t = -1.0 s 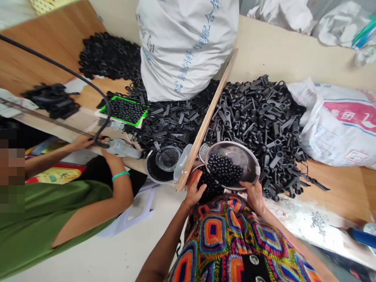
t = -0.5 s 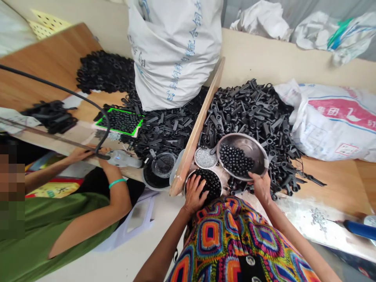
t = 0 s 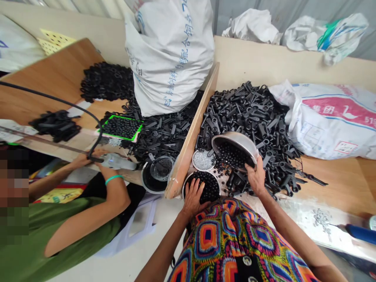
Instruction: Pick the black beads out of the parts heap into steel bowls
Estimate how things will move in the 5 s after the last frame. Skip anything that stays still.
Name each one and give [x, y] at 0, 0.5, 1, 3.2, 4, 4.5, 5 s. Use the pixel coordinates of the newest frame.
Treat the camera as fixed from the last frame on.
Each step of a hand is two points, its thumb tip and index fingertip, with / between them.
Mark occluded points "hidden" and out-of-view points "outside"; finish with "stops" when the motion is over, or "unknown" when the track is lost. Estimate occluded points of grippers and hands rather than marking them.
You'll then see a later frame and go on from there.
large steel bowl: [236, 152] [239, 148] [234, 151] hidden [309, 172] [308, 173] [297, 173]
batch of black beads: [233, 156] [231, 154] [224, 168] stops
left hand: [208, 202]/[203, 183] [208, 200]/[201, 182] [200, 200]/[193, 185] [232, 168]/[226, 162] [237, 205]/[228, 196] [239, 189]/[229, 181] [199, 174]/[199, 170]

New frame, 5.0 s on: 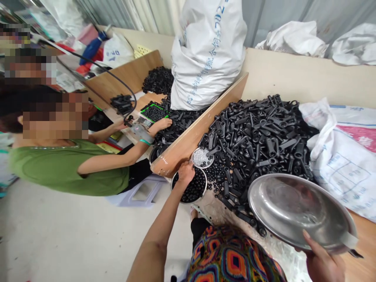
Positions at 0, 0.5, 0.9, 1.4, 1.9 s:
left hand: [191, 168]/[193, 165] [193, 166]/[194, 165] [191, 167]/[192, 167] [203, 168]/[206, 165] [215, 168]/[220, 163]
right hand: [309, 246]/[299, 236] [316, 250]/[303, 238] [317, 247]/[304, 236] [315, 243]/[300, 234] [308, 241]/[297, 232]

